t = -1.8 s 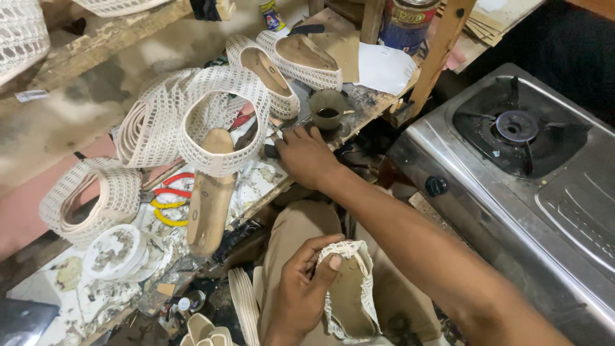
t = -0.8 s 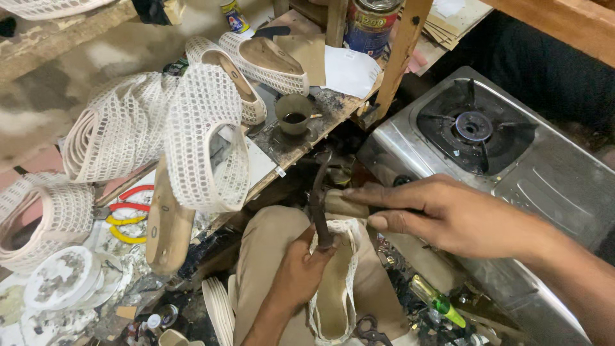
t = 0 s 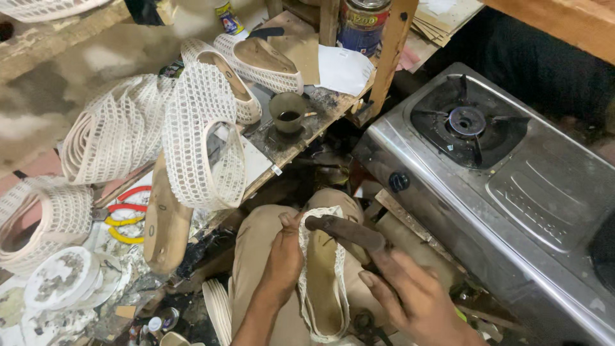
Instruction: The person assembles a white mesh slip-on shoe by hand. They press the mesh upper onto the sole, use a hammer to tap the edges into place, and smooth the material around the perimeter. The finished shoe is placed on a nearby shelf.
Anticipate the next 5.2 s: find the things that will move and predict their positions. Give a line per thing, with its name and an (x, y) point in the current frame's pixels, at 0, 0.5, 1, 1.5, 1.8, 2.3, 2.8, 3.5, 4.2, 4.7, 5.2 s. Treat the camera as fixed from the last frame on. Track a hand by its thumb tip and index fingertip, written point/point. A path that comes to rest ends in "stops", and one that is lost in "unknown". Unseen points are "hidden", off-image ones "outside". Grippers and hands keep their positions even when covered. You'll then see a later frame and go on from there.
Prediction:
white mesh shoe on wooden last: (324, 275) (306, 249) (286, 233) (333, 284) (333, 284) (270, 239) (277, 220) (313, 230) (294, 232) (283, 233) (290, 237)
cobbler's hammer with black handle: (356, 238) (398, 297) (336, 291) (325, 314) (317, 330) outside stops
dark metal pincers: (368, 328) (368, 328) hidden hidden hidden (376, 320) (373, 289) (323, 208) (308, 214) (290, 213) (298, 214)
left hand: (286, 215)/(316, 213) (269, 204)/(298, 186) (247, 258)/(279, 179) (393, 322)/(374, 271) (398, 329)/(381, 279) (254, 227)/(257, 195) (259, 196)/(256, 168) (315, 228)/(311, 178) (285, 231)/(284, 195) (267, 205)/(284, 190) (273, 214)/(294, 183)
right hand: (369, 280)/(372, 253) (351, 307)/(351, 284) (325, 304)/(320, 284) (400, 319)/(392, 296) (400, 314)/(393, 308) (379, 336)/(384, 308) (372, 294)/(373, 271) (378, 254)/(367, 227) (365, 251)/(344, 226) (334, 241)/(324, 201) (347, 266)/(326, 216)

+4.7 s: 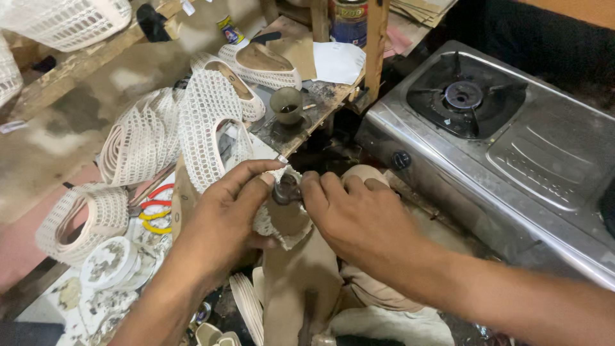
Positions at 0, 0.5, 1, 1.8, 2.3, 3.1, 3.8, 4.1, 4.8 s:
white mesh shoe on wooden last: (284, 209) (289, 209) (293, 214) (289, 224) (294, 230) (281, 235) (298, 222) (295, 226) (288, 226)
dark metal pincers: (288, 190) (296, 191) (304, 200) (300, 211) (300, 228) (302, 273) (288, 278) (293, 281) (288, 288)
left hand: (267, 184)/(283, 172) (271, 189)/(289, 163) (283, 205)/(285, 177) (279, 204)/(295, 184) (279, 220)/(288, 195) (277, 267)/(277, 243) (263, 271)/(265, 254) (271, 276)/(267, 263) (260, 279)/(255, 257)
right hand: (332, 213)/(318, 177) (343, 232)/(322, 191) (350, 239)/(335, 226) (330, 249)/(319, 217) (314, 260)/(317, 242) (306, 302)/(292, 286) (293, 292)/(298, 282) (293, 299)/(295, 308) (290, 306)/(295, 324)

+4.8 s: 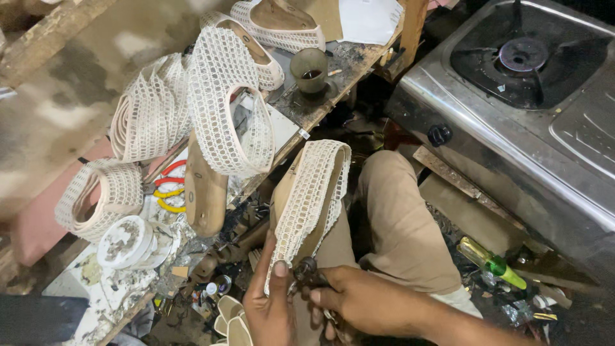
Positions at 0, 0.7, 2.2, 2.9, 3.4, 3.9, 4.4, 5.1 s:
white mesh shoe on wooden last: (309, 207) (306, 207) (248, 250) (363, 212) (361, 221) (365, 226) stops
cobbler's hammer with black handle: (333, 303) (333, 303) (333, 303) (333, 303) (478, 241) (396, 166) (393, 198) (432, 236)
dark metal pincers: (311, 276) (316, 272) (276, 113) (270, 119) stops
left hand: (280, 264)/(274, 239) (283, 268)/(276, 243) (212, 237)/(168, 222) (357, 140)/(368, 145) (341, 160)/(352, 170) (336, 163)/(348, 170) (337, 166)/(345, 172) (334, 163)/(341, 170)
right hand: (312, 294)/(318, 313) (316, 290)/(320, 307) (284, 134)/(267, 112) (355, 286)/(354, 285) (484, 220)/(450, 227) (392, 188)/(383, 186) (394, 204)/(382, 195) (416, 231)/(395, 247)

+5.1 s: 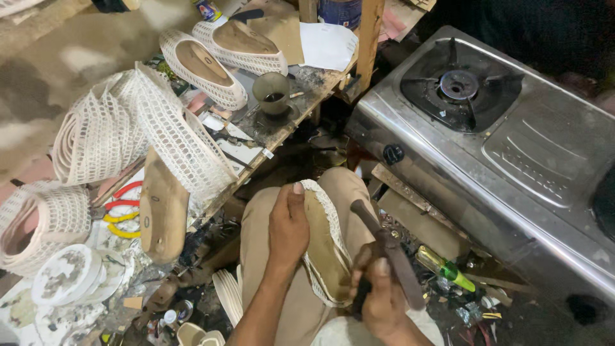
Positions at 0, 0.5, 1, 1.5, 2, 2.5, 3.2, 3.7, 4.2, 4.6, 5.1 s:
white mesh shoe on wooden last: (324, 245) (326, 246) (326, 246) (324, 247) (318, 245) (318, 259) (325, 252) (316, 277) (361, 244) (516, 87) (359, 225)
cobbler's hammer with black handle: (386, 252) (381, 241) (353, 210) (344, 203) (318, 307) (312, 314) stops
left hand: (296, 184)/(303, 190) (297, 188)/(304, 196) (296, 188)/(305, 195) (291, 193)/(305, 192) (298, 180)/(332, 199) (222, 188)/(258, 196) (242, 191)/(264, 186) (281, 241)/(294, 234) (360, 249)/(306, 199) (297, 248)/(297, 229) (336, 194)/(331, 172)
right hand: (374, 247)/(356, 263) (378, 245)/(355, 259) (363, 215)/(342, 226) (352, 216)/(345, 220) (346, 323)/(332, 303) (381, 261)/(370, 245) (363, 288)/(378, 248) (391, 287)/(377, 254) (408, 255)/(376, 245) (471, 139)/(561, 93) (393, 228)/(370, 224)

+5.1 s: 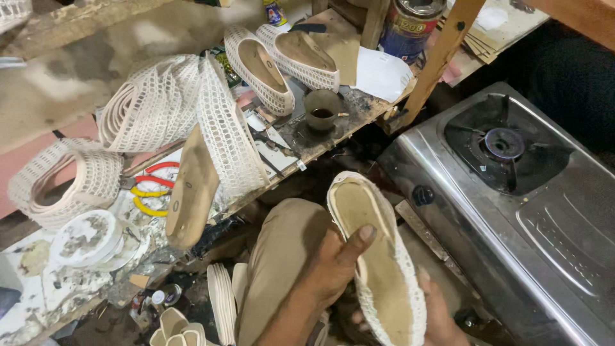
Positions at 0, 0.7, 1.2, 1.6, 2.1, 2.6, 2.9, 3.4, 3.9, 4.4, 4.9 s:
white mesh shoe on wooden last: (378, 259) (372, 265) (363, 266) (382, 291) (394, 343) (389, 313) (391, 305) (330, 241) (301, 251) (309, 244) (296, 244)
dark metal pincers: (271, 144) (271, 144) (271, 144) (271, 144) (271, 144) (271, 144) (271, 144) (271, 144) (271, 144) (271, 144) (260, 123)
left hand: (368, 225)/(363, 200) (384, 273)/(371, 217) (378, 266)/(354, 214) (384, 314)/(363, 243) (389, 339)/(391, 297) (383, 335)/(384, 275) (390, 328)/(388, 263) (343, 250)/(341, 195) (293, 266)/(281, 230) (286, 261)/(278, 231) (281, 263)/(269, 224)
right hand: (410, 271)/(384, 259) (368, 261)/(358, 211) (377, 254)/(367, 212) (395, 319)/(382, 239) outside/(398, 342) outside/(412, 296) (417, 329)/(403, 296) (361, 225)/(356, 205) (324, 237)/(314, 221) (275, 156)/(272, 146) (264, 132)/(276, 123)

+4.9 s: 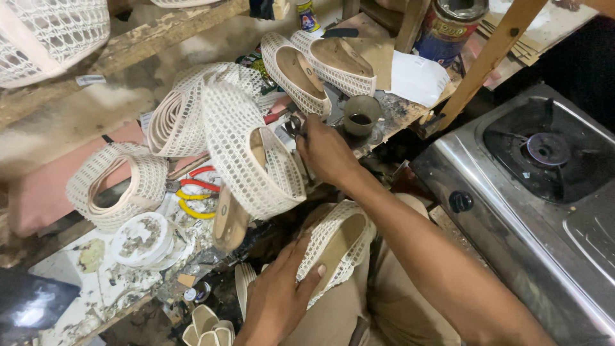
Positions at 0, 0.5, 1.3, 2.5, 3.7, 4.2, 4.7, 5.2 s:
white mesh shoe on wooden last: (333, 250) (340, 233) (331, 237) (339, 230) (322, 250) (337, 227) (342, 230) (334, 227)
dark metal pincers: (296, 129) (372, 241) (340, 237) (353, 255) (342, 276) (365, 271) (340, 256) (328, 254)
left hand: (320, 268)/(305, 229) (327, 247)/(315, 209) (326, 236)/(318, 211) (339, 222)/(326, 186) (326, 238)/(316, 202) (310, 238)/(275, 199) (316, 271)/(308, 231) (309, 268)/(302, 229)
right hand: (299, 138)/(311, 129) (363, 254)/(373, 241) (369, 261)/(361, 246) (352, 269)/(360, 271) (337, 290)/(344, 288) (364, 287)/(366, 287) (373, 292)/(363, 258) (359, 276)/(354, 261)

